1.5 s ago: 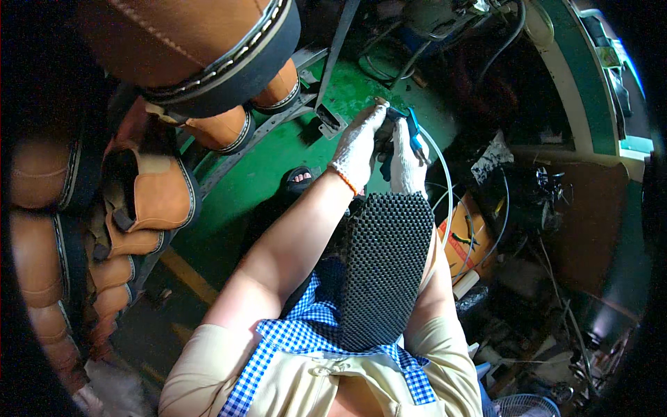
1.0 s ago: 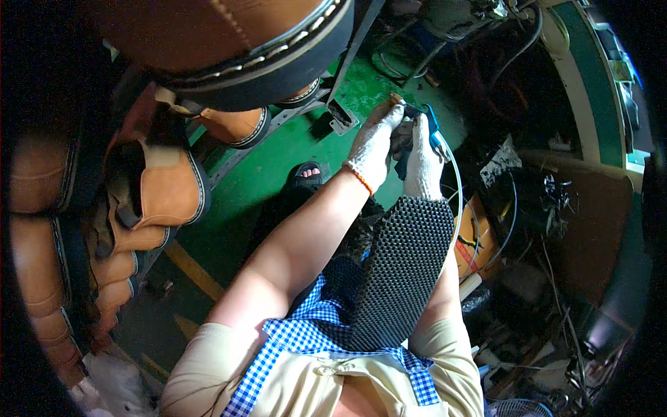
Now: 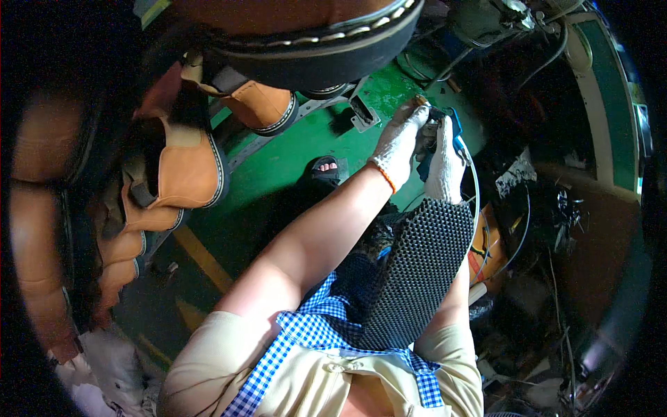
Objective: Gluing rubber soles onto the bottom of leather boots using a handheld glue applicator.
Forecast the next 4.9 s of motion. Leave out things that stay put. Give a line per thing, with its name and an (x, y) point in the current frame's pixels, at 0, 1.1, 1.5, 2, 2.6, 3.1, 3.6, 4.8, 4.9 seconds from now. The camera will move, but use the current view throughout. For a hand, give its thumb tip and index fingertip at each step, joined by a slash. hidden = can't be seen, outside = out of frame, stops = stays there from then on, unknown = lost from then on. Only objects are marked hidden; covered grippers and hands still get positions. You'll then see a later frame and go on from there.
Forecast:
blue and black glue spray gun with hose: (446, 122) (426, 103) stops
right hand: (443, 122)/(430, 124) (419, 100)/(413, 114) (419, 99)/(413, 112) (418, 100)/(413, 113) (418, 103)/(413, 108) (416, 102)/(412, 105) (418, 101)/(413, 106) (414, 102)/(409, 108) (415, 103)/(409, 110)

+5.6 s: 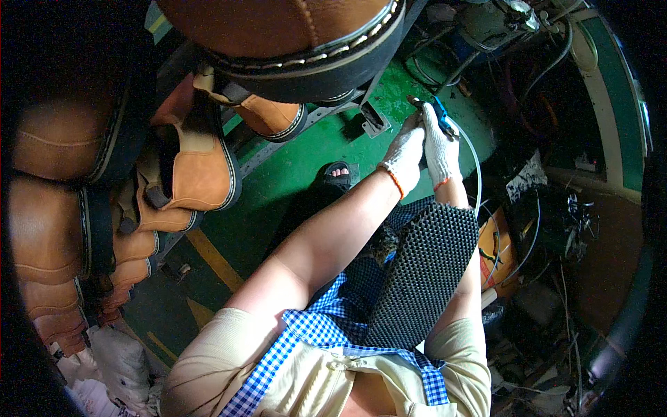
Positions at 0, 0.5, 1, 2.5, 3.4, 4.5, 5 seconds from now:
left hand: (426, 122)/(425, 108) (425, 121)/(424, 107) (425, 121)/(426, 108) (423, 120)/(425, 107) (425, 122)/(426, 109) (425, 122)/(427, 112) (424, 134)/(430, 126)

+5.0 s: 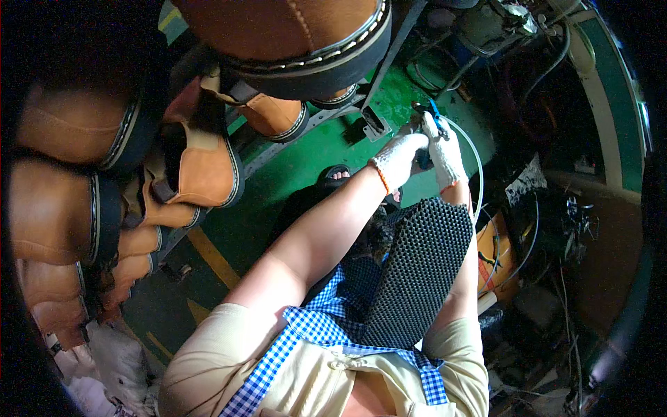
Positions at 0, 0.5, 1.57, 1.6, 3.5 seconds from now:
blue and black glue spray gun with hose: (430, 116) (417, 120) (407, 119) stops
left hand: (423, 139)/(429, 131) (426, 147)/(424, 139) (417, 134)/(420, 129) stops
right hand: (421, 117)/(422, 128) (410, 136)/(407, 134) stops

